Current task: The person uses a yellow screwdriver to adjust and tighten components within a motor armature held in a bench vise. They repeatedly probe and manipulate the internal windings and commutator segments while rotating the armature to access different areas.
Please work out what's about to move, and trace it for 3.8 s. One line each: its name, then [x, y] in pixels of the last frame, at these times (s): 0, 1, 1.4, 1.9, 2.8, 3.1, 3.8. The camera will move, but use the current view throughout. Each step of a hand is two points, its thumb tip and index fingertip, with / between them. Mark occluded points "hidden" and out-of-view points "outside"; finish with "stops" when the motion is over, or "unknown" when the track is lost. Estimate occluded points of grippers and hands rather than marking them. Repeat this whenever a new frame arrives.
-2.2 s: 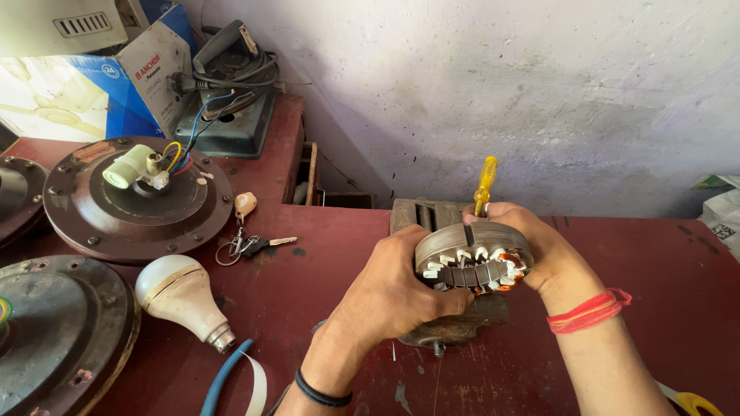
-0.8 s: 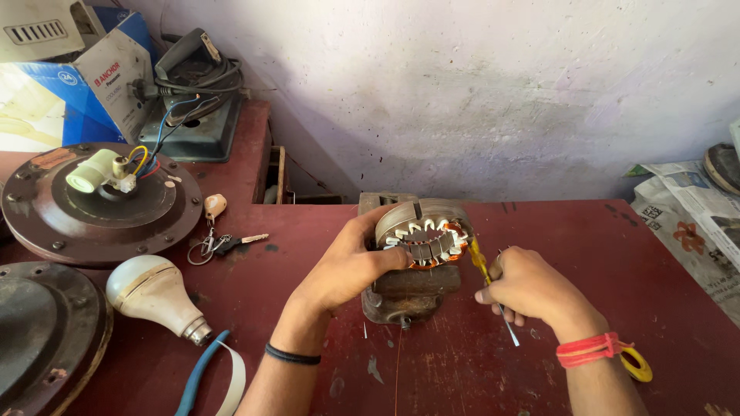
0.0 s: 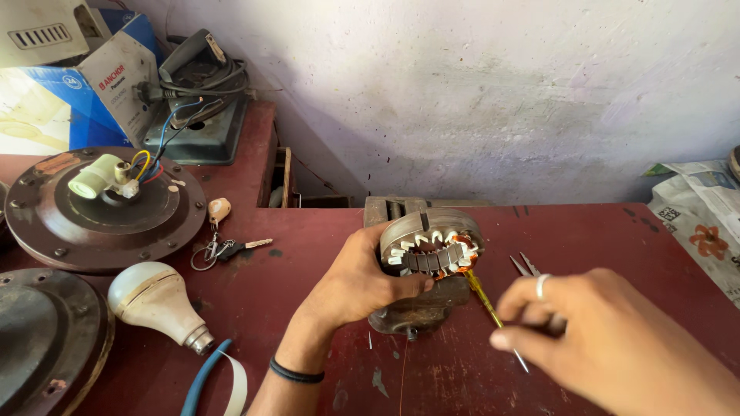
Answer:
thin copper wire: [404, 367] hidden hidden [410, 286] hidden hidden hidden
left hand: [430, 289]/[429, 247] [420, 285]/[422, 245] [397, 282]/[372, 242] [406, 386]/[390, 372] [416, 286]/[403, 318] [422, 267]/[422, 308] [427, 259]/[420, 300]
right hand: [495, 340]/[502, 326] outside [418, 326]/[406, 303] [436, 323]/[405, 298] [488, 275]/[493, 252] [455, 297]/[444, 218] [457, 287]/[439, 244]

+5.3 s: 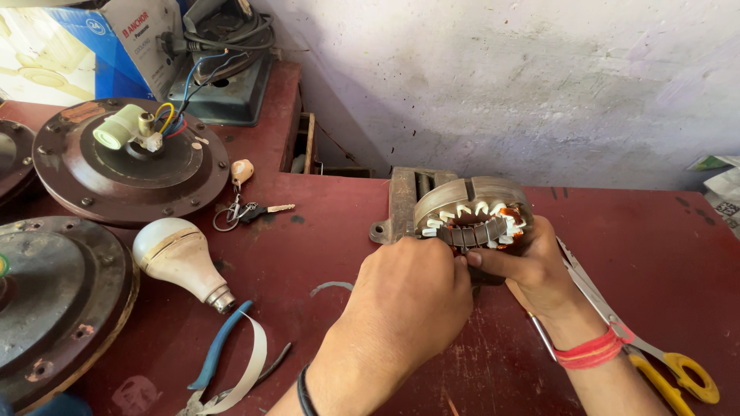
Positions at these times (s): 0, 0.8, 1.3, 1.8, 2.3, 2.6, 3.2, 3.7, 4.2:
thin copper wire: hidden [462, 396] [448, 258] hidden hidden hidden [449, 264] [455, 285] [452, 280]
left hand: [460, 267]/[437, 292] [459, 279]/[436, 305] [450, 290]/[427, 311] [481, 331]/[458, 283] [463, 325]/[469, 270] [473, 326]/[442, 292] [438, 295]/[420, 311] [441, 386]/[425, 378] [452, 373]/[435, 366]
right hand: [470, 259]/[465, 225] [472, 261]/[464, 229] [476, 265]/[465, 229] [480, 266]/[464, 230] [482, 267]/[465, 231] [478, 260]/[464, 227] [468, 262]/[462, 225] [468, 263]/[456, 230] [613, 217]/[620, 192]

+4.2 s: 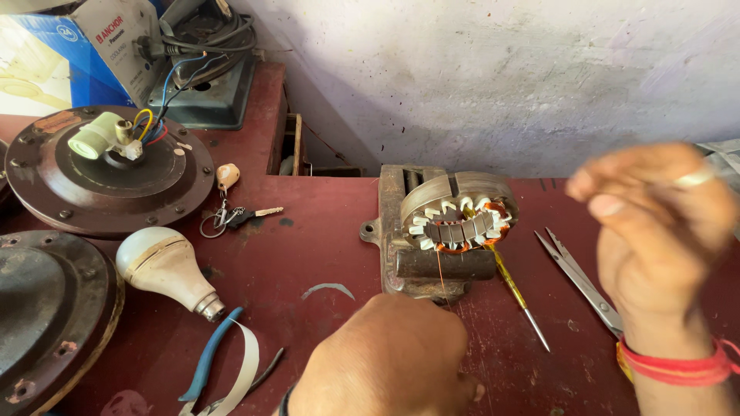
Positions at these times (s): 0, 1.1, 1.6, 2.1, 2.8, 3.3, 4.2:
thin copper wire: [442, 277] [458, 276] hidden hidden [446, 265] hidden hidden
left hand: [444, 370]/[428, 365] [443, 271]/[417, 299] [458, 236]/[444, 277] [468, 216]/[481, 277] [451, 282]/[427, 305] [450, 267]/[425, 295] [474, 275]/[449, 268]
right hand: [597, 208]/[603, 183] [487, 296]/[469, 272] [517, 241]/[483, 188] [527, 246]/[471, 219] [478, 255]/[464, 215] [463, 252]/[464, 212] [478, 266]/[465, 229]

